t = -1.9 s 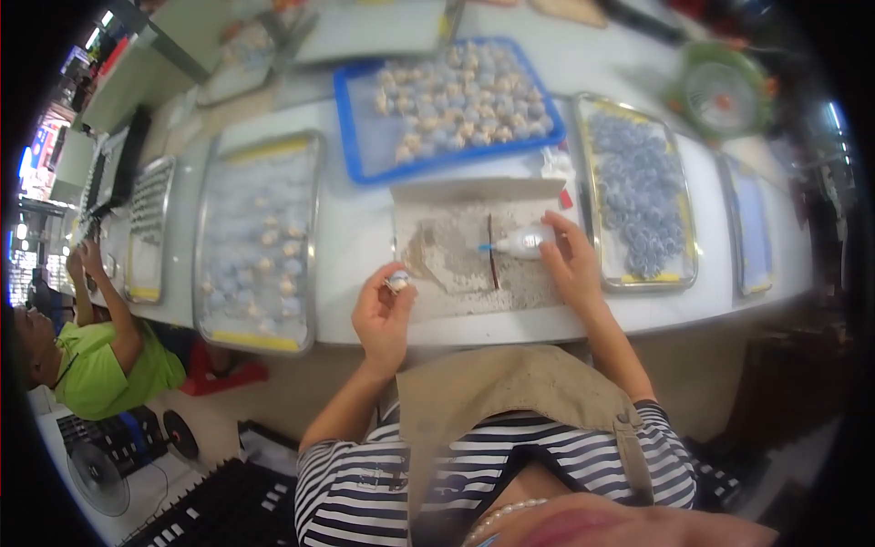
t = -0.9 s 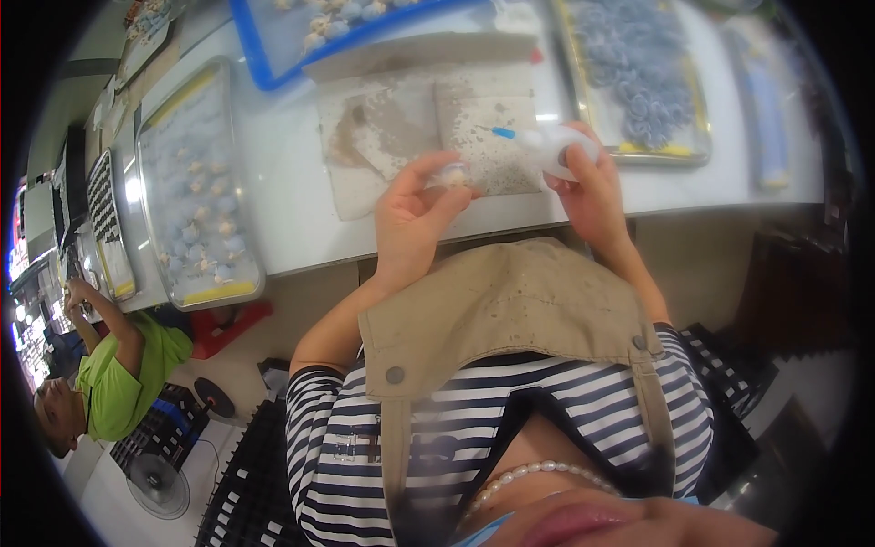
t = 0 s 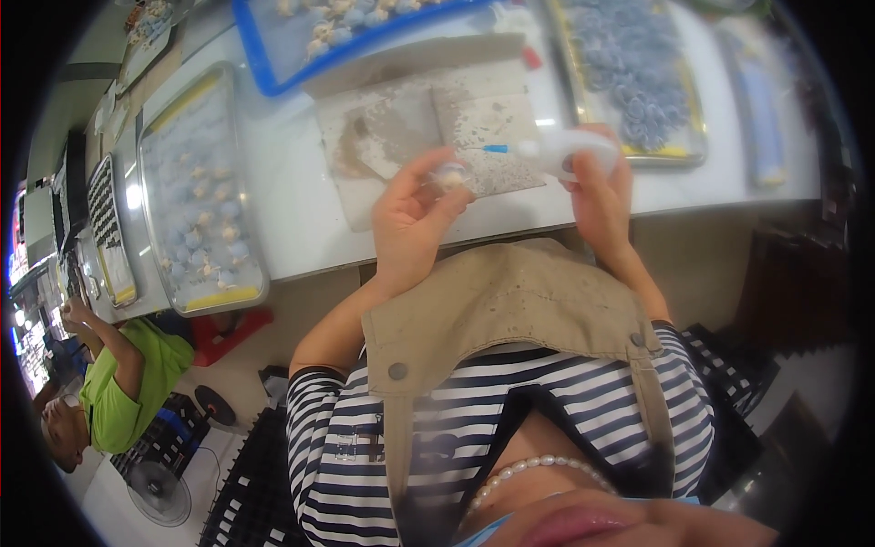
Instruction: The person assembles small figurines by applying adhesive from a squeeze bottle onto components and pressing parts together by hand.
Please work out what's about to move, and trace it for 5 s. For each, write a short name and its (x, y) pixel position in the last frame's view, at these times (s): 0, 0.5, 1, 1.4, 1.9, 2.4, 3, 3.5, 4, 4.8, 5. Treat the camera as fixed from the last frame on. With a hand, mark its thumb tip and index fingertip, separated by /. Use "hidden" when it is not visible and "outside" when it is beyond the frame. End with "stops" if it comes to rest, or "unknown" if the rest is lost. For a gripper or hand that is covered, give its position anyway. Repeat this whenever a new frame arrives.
white squeeze glue bottle with blue nozzle: (569, 152) (559, 182) (537, 186) (554, 177) (558, 177) (531, 124) (489, 128) stops
small beige and blue figurine: (450, 175) (455, 184) (445, 185) (452, 179) (459, 181) (434, 177) (427, 184) (505, 177) (543, 149) (520, 154) (526, 157)
small pale blue figurine cap piece: hidden hidden hidden hidden hidden hidden hidden (681, 69) (564, 163) (525, 151) (531, 155)
left hand: (465, 195)/(451, 156) (471, 198)/(454, 165) (464, 201)/(444, 170) (469, 197)/(449, 165) (476, 196)/(457, 169) (447, 192)/(423, 164) (440, 195)/(420, 165) (516, 190)/(501, 153) (560, 178)/(545, 121) (537, 174)/(521, 127) (538, 177)/(525, 133)
right hand: (577, 150)/(571, 133) (543, 187)/(570, 159) (519, 189)/(547, 163) (536, 180)/(562, 158) (539, 178)/(564, 160) (533, 120)/(542, 109) (606, 83)/(597, 62) (682, 83)/(679, 66) (588, 166)/(579, 157) (551, 170)/(555, 158) (559, 176)/(561, 165)

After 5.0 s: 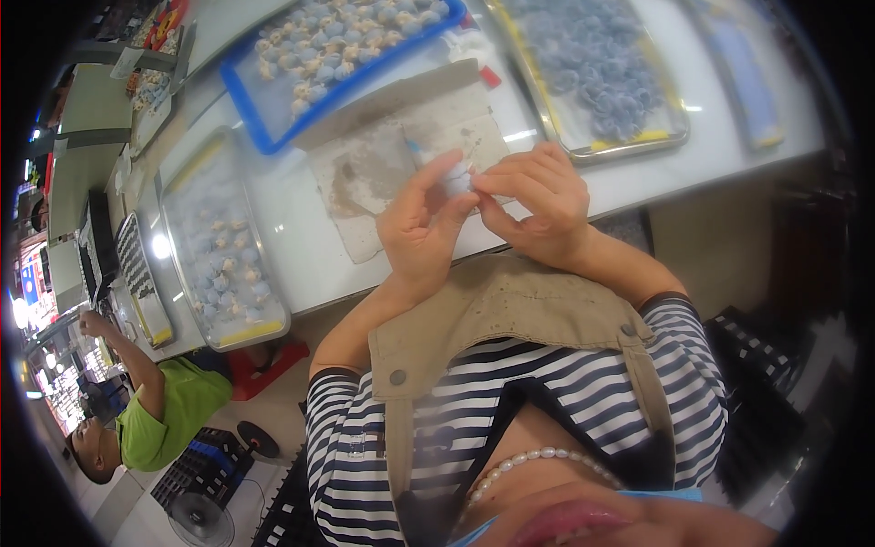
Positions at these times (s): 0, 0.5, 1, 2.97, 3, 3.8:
small beige and blue figurine: (455, 181) (445, 188) (460, 200) (466, 184) (462, 184) (195, 235)
small pale blue figurine cap piece: (459, 178) (449, 186) (463, 199) (469, 182) (465, 183) (195, 231)
left hand: (470, 196)/(453, 159) (456, 200)/(441, 169) (468, 219)/(464, 174) (458, 208)/(458, 166) (456, 208)/(455, 167) (194, 244)/(178, 230)
right hand: (493, 190)/(485, 181) (485, 193)/(478, 182) (477, 219)/(445, 160) (480, 200)/(452, 151) (477, 200)/(448, 152) (470, 168)/(455, 150)

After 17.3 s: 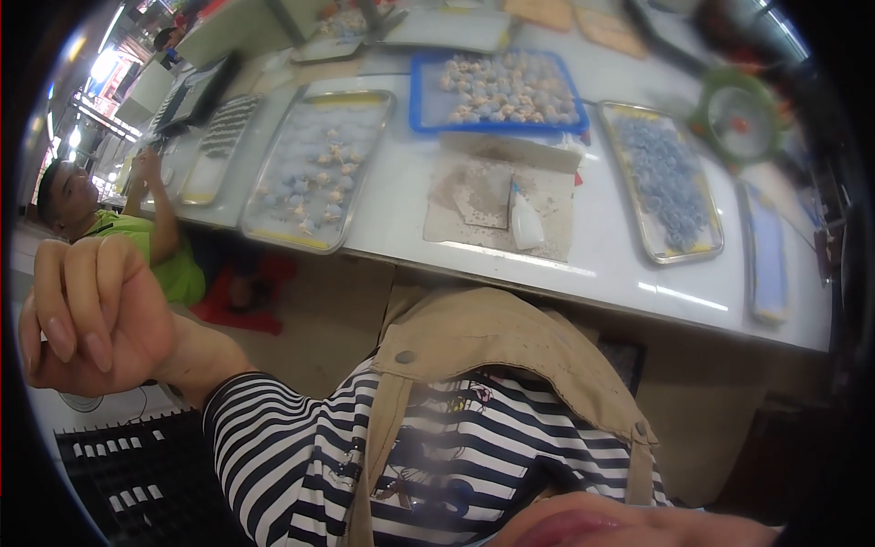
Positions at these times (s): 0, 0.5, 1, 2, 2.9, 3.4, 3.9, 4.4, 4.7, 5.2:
left hand: (47, 379)/(49, 385) (63, 377)/(69, 384) (142, 273)/(161, 272) (470, 206)/(480, 208) (447, 92)/(454, 93) (423, 99)/(428, 98) (461, 114)/(466, 113) (466, 329)/(508, 351) (484, 340)/(510, 342) (507, 340)/(522, 343)

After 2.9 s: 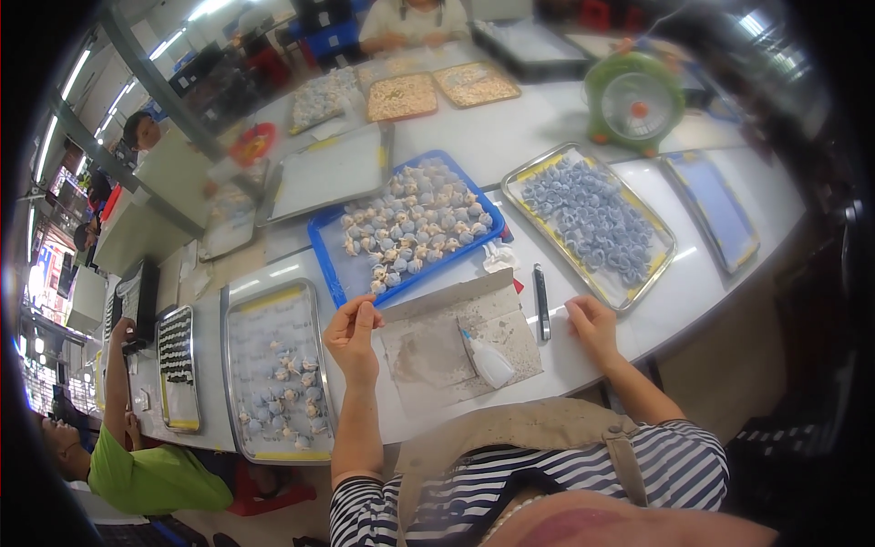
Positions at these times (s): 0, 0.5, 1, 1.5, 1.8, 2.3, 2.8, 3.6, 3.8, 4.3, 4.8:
left hand: (367, 305)/(373, 299) (345, 299)/(349, 293) (389, 311)/(393, 305) (494, 539)/(530, 523) (509, 525)/(529, 512) (526, 512)/(538, 496) (432, 401)/(431, 399) (423, 393)/(402, 372) (421, 393)/(405, 376) (421, 389)/(410, 375) (420, 389)/(415, 380)
right hand: (570, 308)/(568, 310) (562, 292)/(560, 293) (568, 306)/(565, 305) (568, 304)/(565, 302) (560, 302)/(559, 301) (565, 305)/(563, 303) stops

